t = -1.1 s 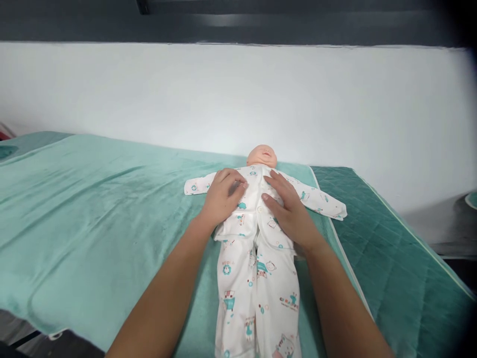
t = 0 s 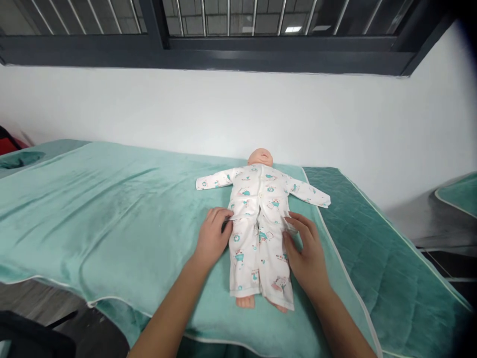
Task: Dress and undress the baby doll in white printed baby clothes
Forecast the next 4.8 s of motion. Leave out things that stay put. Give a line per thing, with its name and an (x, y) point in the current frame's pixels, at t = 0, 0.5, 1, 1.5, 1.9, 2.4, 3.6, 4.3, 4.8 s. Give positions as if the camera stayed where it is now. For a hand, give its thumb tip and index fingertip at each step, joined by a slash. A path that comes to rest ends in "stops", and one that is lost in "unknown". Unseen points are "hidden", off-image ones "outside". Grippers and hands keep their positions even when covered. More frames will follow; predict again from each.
left hand: (229, 221)/(234, 217) (231, 224)/(235, 222) (232, 225)/(236, 221) (229, 225)/(236, 224) (228, 225)/(235, 225) (227, 224)/(235, 224) (191, 185)/(195, 174) (197, 187)/(197, 179) (199, 187)/(198, 177)
right hand: (287, 233)/(285, 219) (280, 228)/(275, 223) (258, 216)/(254, 217) (265, 225)/(261, 227) (270, 225)/(269, 215) (265, 227)/(260, 223) (320, 203)/(326, 193) (319, 204)/(327, 195) (281, 265)/(278, 248)

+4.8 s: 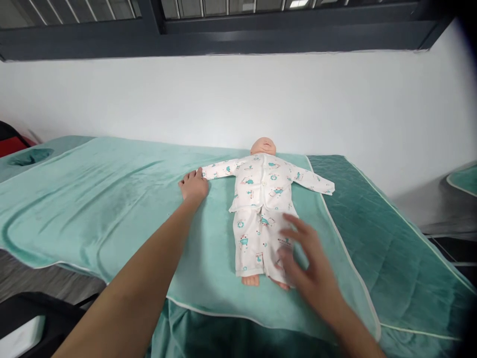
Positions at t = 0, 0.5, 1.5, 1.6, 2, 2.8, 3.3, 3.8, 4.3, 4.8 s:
left hand: (202, 178)/(201, 168) (202, 177)/(202, 170) (202, 178)/(201, 173) (202, 179)/(200, 172) (202, 179)/(201, 173) (202, 178)/(200, 169) (202, 178)/(200, 171) (201, 178)/(199, 172) (201, 186)/(203, 181) (231, 210)/(232, 212)
right hand: (284, 248)/(281, 232) (266, 279)/(259, 278) (285, 294)/(284, 273) (286, 292)/(289, 269) (295, 294)/(296, 287) (302, 285)/(300, 275) (263, 208)/(253, 208) (266, 212)/(257, 211) (302, 208)/(302, 203) (292, 218)/(291, 210)

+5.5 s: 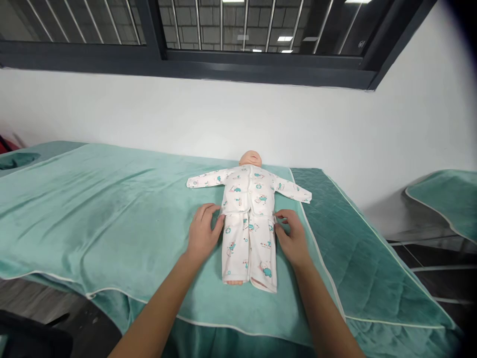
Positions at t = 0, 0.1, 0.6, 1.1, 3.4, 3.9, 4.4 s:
left hand: (222, 216)/(221, 209) (227, 215)/(228, 208) (257, 209)/(251, 216) (240, 211)/(240, 199) unknown

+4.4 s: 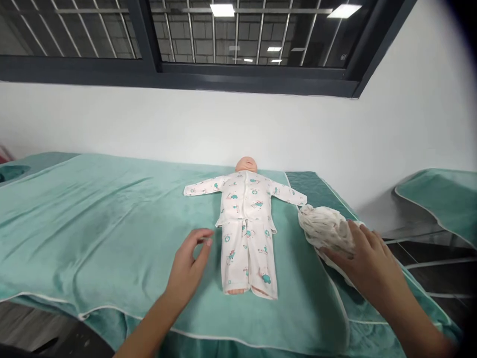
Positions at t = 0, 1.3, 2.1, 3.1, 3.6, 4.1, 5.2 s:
left hand: (210, 240)/(214, 234) (244, 175)/(249, 171) (244, 176)/(251, 172) (244, 177)/(252, 174) (245, 182)/(247, 184) stops

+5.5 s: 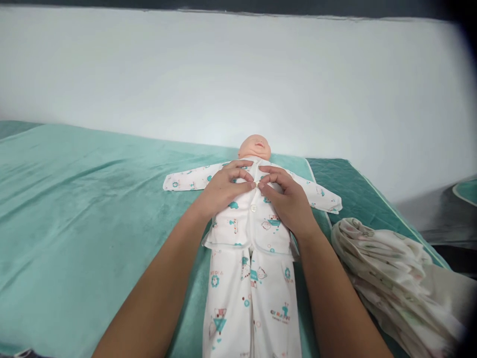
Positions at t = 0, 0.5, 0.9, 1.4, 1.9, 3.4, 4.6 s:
white printed baby shirt: (253, 204) (254, 203) (254, 204) (254, 203) (255, 203) (255, 203) (211, 201)
left hand: (256, 184)/(255, 188) (254, 184)/(255, 186) (255, 181)/(259, 182) (257, 180)/(253, 184) (255, 210)/(254, 210) (255, 214)/(257, 209) (199, 169)/(202, 162)
right hand: (262, 185)/(261, 187) (264, 185)/(261, 186) (264, 185)/(260, 185) (269, 182)/(267, 182) (263, 208)/(260, 208) (262, 206)/(258, 213) (304, 183)/(307, 178)

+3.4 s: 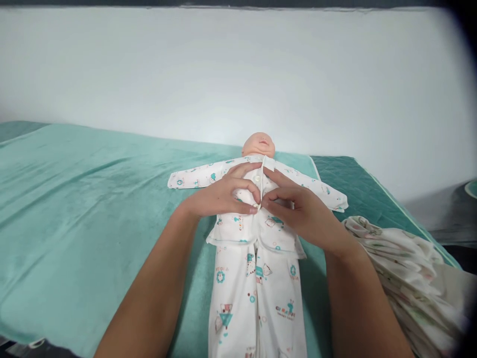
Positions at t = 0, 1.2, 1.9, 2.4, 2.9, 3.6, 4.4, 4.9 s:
baby doll in white printed romper: (257, 225) (257, 225) (257, 225) (257, 225) (258, 218) (267, 219) (263, 210) (262, 213)
white printed baby shirt: (259, 200) (214, 198) (217, 202) (215, 206) (216, 206) (221, 204) (217, 208) (301, 210)
left hand: (259, 211)/(261, 206) (202, 166)/(205, 159) (210, 173)/(222, 164) (214, 168)/(220, 163) (206, 169)/(216, 163) (189, 174)/(190, 149) (215, 170)/(224, 153) (300, 183)/(298, 180)
right hand: (266, 203)/(262, 210) (308, 180)/(311, 176) (307, 178)/(303, 176) (231, 163)/(228, 154) (226, 174)/(217, 166) (236, 163)/(228, 154) (311, 180)/(305, 174) (306, 177)/(303, 176)

